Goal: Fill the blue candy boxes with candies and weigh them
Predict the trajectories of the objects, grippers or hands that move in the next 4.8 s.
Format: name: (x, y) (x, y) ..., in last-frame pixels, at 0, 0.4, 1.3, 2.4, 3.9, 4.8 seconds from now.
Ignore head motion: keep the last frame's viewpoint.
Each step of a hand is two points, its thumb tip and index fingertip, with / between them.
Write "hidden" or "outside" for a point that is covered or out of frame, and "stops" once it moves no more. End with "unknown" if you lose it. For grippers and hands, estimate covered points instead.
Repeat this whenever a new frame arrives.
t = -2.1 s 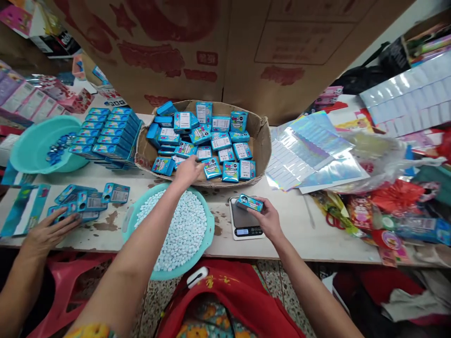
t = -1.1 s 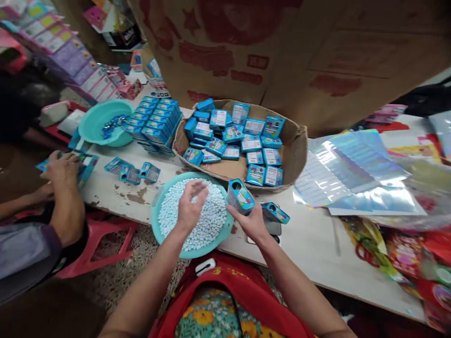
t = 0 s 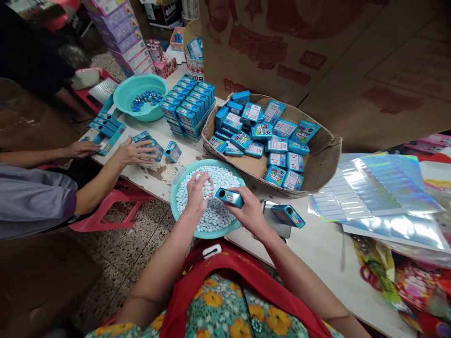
blue candy box: (229, 197) (222, 198) (224, 191) (221, 190) (220, 195) (219, 193)
left hand: (209, 174)/(207, 178) (203, 167)/(205, 175) (207, 160)/(208, 166) (205, 164)/(210, 165) (206, 167)/(205, 172) (201, 158)/(203, 168)
right hand: (226, 204)/(228, 192) (217, 204)/(216, 193) (217, 196)/(220, 185) (215, 194)/(219, 184) (214, 200)/(217, 189) (214, 195)/(217, 185)

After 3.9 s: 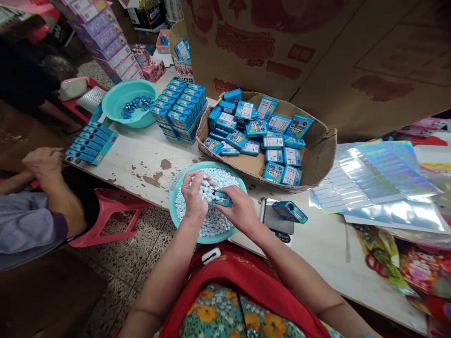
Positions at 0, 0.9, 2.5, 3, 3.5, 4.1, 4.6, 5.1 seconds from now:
blue candy box: (290, 212) (290, 212) (290, 212) (290, 212) (290, 212) (295, 208) (165, 158) (174, 164)
blue candy box: (220, 198) (218, 198) (212, 194) (206, 193) (306, 237) (302, 238) (288, 213) (167, 172)
left hand: (202, 172)/(202, 177) (196, 163)/(200, 173) (202, 165)/(205, 179) (234, 170)/(227, 183) (229, 189)/(225, 191) (300, 212)/(306, 204) (176, 159)/(162, 161) (188, 167)/(183, 169)
right hand: (214, 205)/(216, 193) (213, 199)/(216, 189) (214, 201)/(220, 188) (226, 203)/(232, 190) (327, 247)/(333, 238) (319, 244)/(323, 237) (302, 222)/(306, 214) (326, 239)/(321, 234)

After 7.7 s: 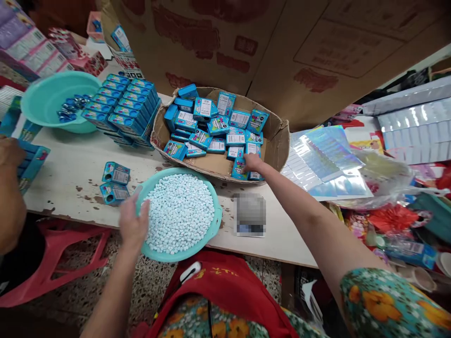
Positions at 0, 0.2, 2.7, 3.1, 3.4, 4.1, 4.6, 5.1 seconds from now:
blue candy box: (240, 169) (240, 169) hidden hidden (184, 221) (176, 220) stops
left hand: (154, 207)/(146, 197) (171, 204)/(160, 198) unknown

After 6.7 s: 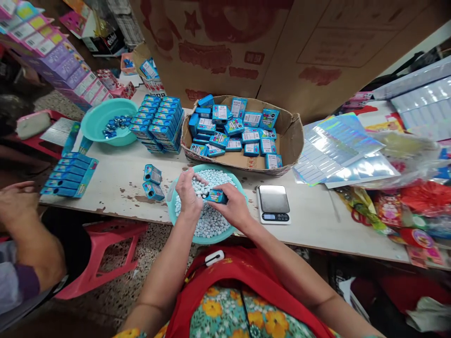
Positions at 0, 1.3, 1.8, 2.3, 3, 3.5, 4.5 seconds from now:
blue candy box: (214, 196) hidden outside (359, 231) (280, 196) stops
blue candy box: (250, 136) (250, 136) (250, 136) (250, 136) (250, 136) (268, 159) (319, 222)

